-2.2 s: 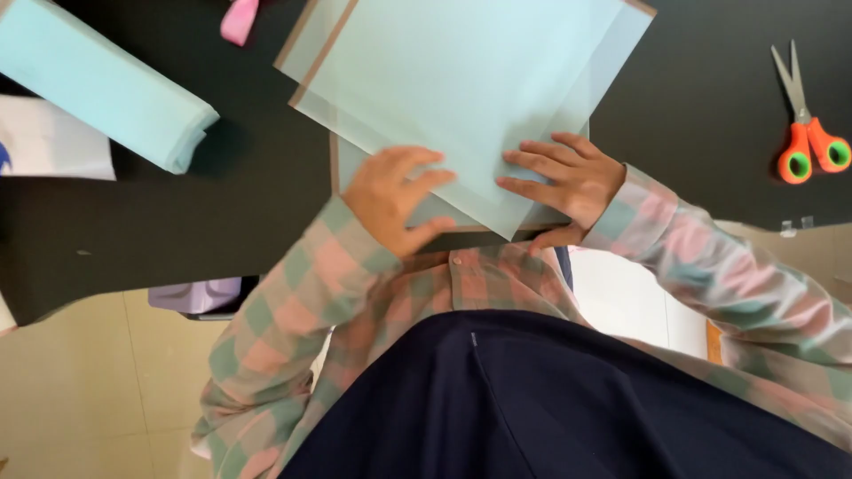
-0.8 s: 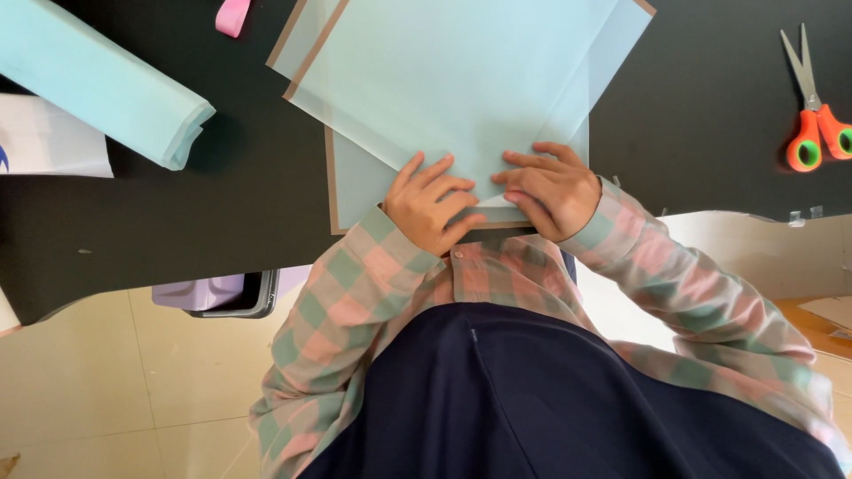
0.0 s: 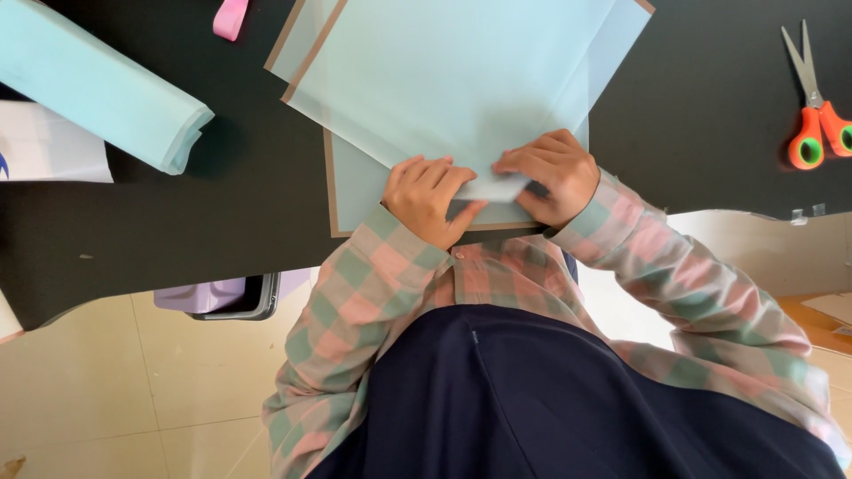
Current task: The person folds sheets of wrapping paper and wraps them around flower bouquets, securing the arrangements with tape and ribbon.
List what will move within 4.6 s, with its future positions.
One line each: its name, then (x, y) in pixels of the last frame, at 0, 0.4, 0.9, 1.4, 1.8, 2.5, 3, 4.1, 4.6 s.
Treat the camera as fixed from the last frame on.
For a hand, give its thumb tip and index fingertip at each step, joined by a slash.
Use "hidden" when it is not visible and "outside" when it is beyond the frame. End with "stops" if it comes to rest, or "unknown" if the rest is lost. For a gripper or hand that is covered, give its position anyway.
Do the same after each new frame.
light blue wrapping sheet with brown border: (446, 56) (460, 53) (457, 56) (458, 59) (458, 59) (462, 55) (461, 54) (460, 55) (460, 44)
left hand: (488, 195)/(470, 181) (473, 187)/(472, 186) (473, 180)/(455, 139) (468, 181)/(462, 139) (472, 182)/(469, 144) (483, 188)/(468, 186) (483, 188)/(469, 176) (467, 159)/(456, 162) (453, 163)/(443, 156)
right hand: (506, 179)/(502, 172) (504, 180)/(501, 184) (495, 181)/(503, 132) (501, 175)/(504, 130) (487, 187)/(480, 164) (483, 193)/(487, 166) (485, 188)/(491, 177) (490, 166)/(493, 154) (488, 143)/(490, 139)

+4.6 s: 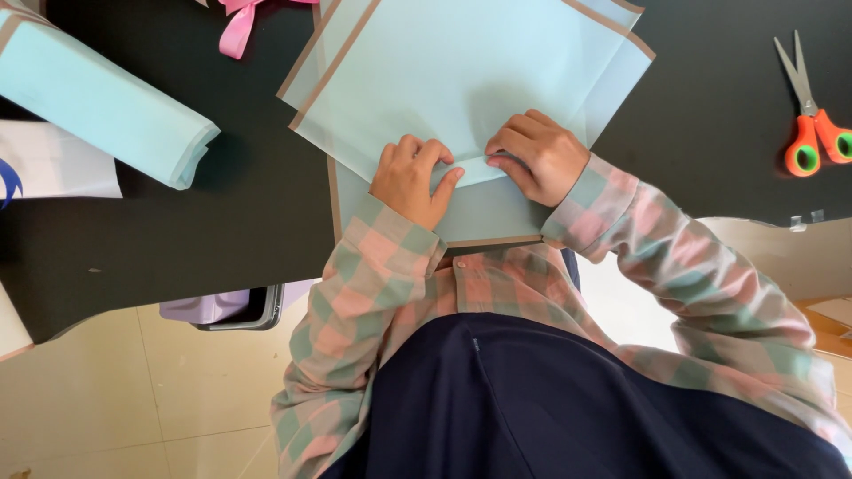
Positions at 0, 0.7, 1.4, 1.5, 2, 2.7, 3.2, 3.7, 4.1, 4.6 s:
left hand: (453, 175)/(443, 168) (467, 174)/(455, 164) (463, 174)/(451, 174) (463, 175)/(449, 175) (461, 167)/(452, 150) (473, 204)/(466, 156) (475, 202)/(476, 158) stops
right hand: (487, 155)/(489, 152) (485, 166)/(494, 160) (502, 160)/(504, 154) (501, 158)/(503, 154) (484, 197)/(474, 155) (499, 200)/(504, 135) (620, 131)/(652, 76) (598, 59)/(631, 35) (614, 44)/(631, 29) (592, 79)/(615, 92)

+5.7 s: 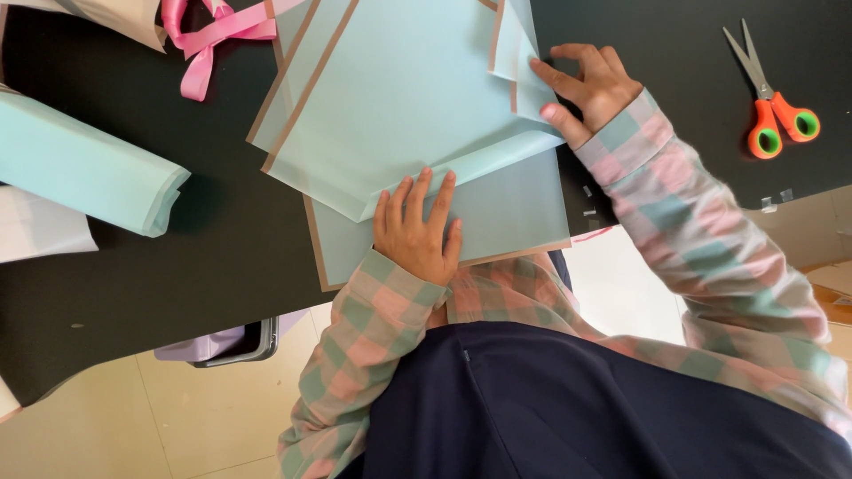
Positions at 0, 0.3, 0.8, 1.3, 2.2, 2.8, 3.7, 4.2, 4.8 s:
light blue wrapping sheet with brown border: (418, 96) (417, 95) (415, 96) (417, 95) (407, 99) (434, 105) (440, 124) stops
light blue wrapping sheet with brown border: (410, 73) (409, 74) (406, 74) (408, 73) (399, 77) (424, 82) stops
left hand: (455, 218)/(451, 176) (455, 217)/(451, 176) (456, 216)/(452, 176) (456, 217)/(451, 177) (458, 219)/(452, 178) (425, 223)/(401, 176) (311, 106)/(292, 84) (337, 129)/(292, 113) (341, 150)/(292, 110)
right hand: (543, 107)/(534, 65) (530, 101)/(534, 75) (549, 96)/(532, 85) (549, 84)/(532, 86) (546, 113)/(503, 96) (513, 170)/(515, 127) (539, 61)/(547, 30) (527, 61)/(544, 56) (524, 62)/(543, 47)

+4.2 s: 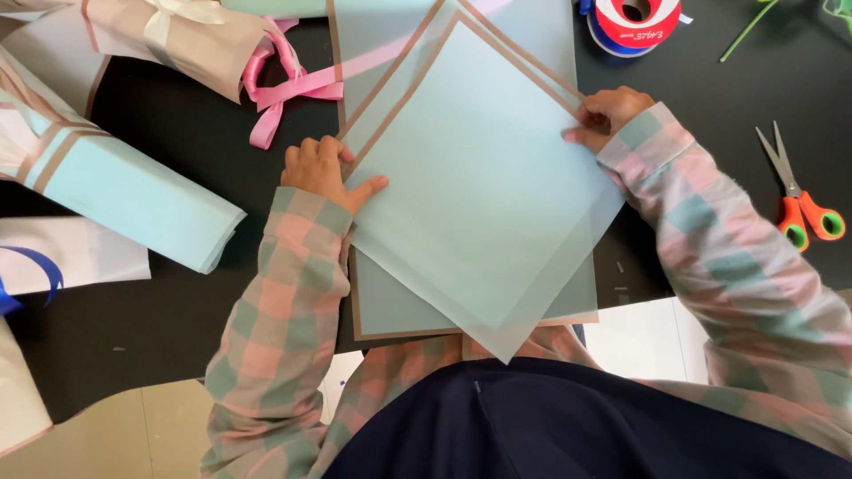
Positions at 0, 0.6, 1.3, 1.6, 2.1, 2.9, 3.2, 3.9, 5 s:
light blue wrapping sheet with brown border: (479, 184) (478, 187) (478, 192) (479, 193) (481, 193) (486, 192) (486, 151) (464, 115) (461, 130)
light blue wrapping sheet with brown border: (471, 149) (470, 153) (472, 155) (474, 157) (474, 156) (480, 157) (480, 116) (457, 80) (448, 93)
left hand: (383, 182)/(343, 164) (384, 201)/(343, 161) (385, 187)/(343, 163) (390, 195)/(344, 161) (386, 192)/(344, 161) (372, 188)/(334, 171) (362, 166)/(329, 142) (331, 106)/(304, 71) (457, 232)/(446, 185)
right hand: (567, 137)/(583, 135) (564, 138)/(583, 126) (572, 127)/(583, 125) (573, 127)/(572, 121) (566, 148)/(583, 114) (575, 148)/(614, 143) (600, 110)/(639, 103) (549, 61)/(582, 34) (485, 306)/(479, 255)

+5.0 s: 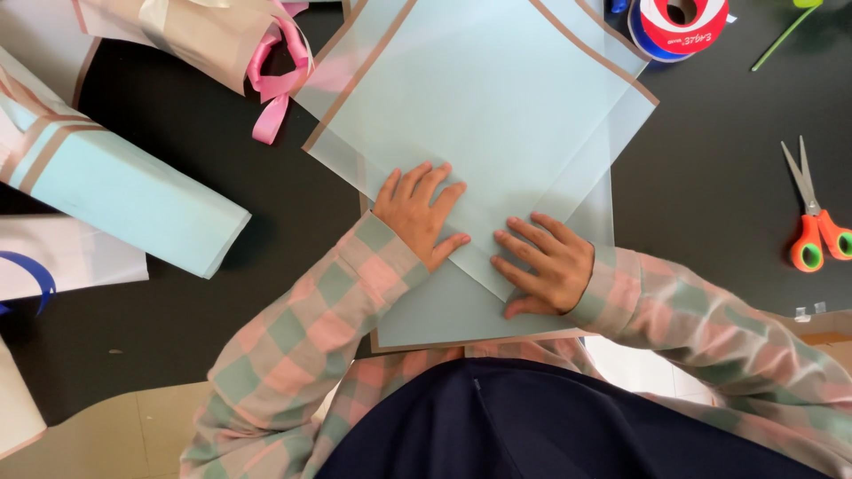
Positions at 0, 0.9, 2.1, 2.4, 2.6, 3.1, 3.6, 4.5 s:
light blue wrapping sheet with brown border: (479, 130) (485, 135) (483, 137) (486, 132) (486, 133) (509, 142) stops
light blue wrapping sheet with brown border: (469, 90) (471, 88) (473, 93) (474, 88) (478, 87) (504, 89) stops
cream-wrapped bouquet with white bow: (113, 20) (113, 20) (113, 20) (113, 20) (113, 20) outside outside (406, 56)
left hand: (470, 237)/(461, 188) (394, 153)/(351, 99) (390, 150)/(349, 96) (387, 148)/(347, 96) (389, 145)/(350, 96) (322, 120)/(256, 96) (286, 97)/(215, 85) (415, 172)/(361, 101)
right hand: (499, 319)/(494, 264) (512, 307)/(510, 296) (498, 324)/(500, 298) (510, 326)/(499, 293) (450, 267)/(431, 228) (191, 68)/outside outside (458, 215)/(473, 151)

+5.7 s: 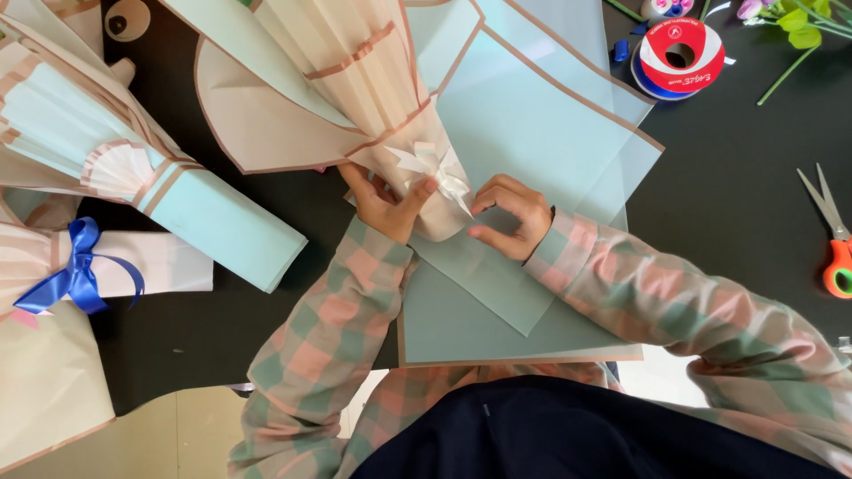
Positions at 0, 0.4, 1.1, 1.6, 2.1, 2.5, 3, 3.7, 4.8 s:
cream-wrapped bouquet with white bow: (353, 73) (360, 69) (447, 81) (452, 68) (450, 72) (447, 70) (446, 66) (348, 82) (235, 142)
left hand: (436, 176)/(344, 133) (436, 175)/(342, 128) (464, 216)/(397, 131) (457, 209)/(413, 140) (457, 207)/(415, 141) (457, 206)/(414, 139) (457, 207)/(414, 139) (413, 172)/(346, 138) (429, 179)/(385, 168)
right hand: (466, 232)/(473, 214) (492, 200)/(483, 191) (488, 199)/(481, 150) (494, 189)/(485, 145) (492, 192)/(484, 144) (492, 188)/(485, 145) (495, 189)/(481, 143) (505, 208)/(499, 182) (546, 165)/(539, 131)

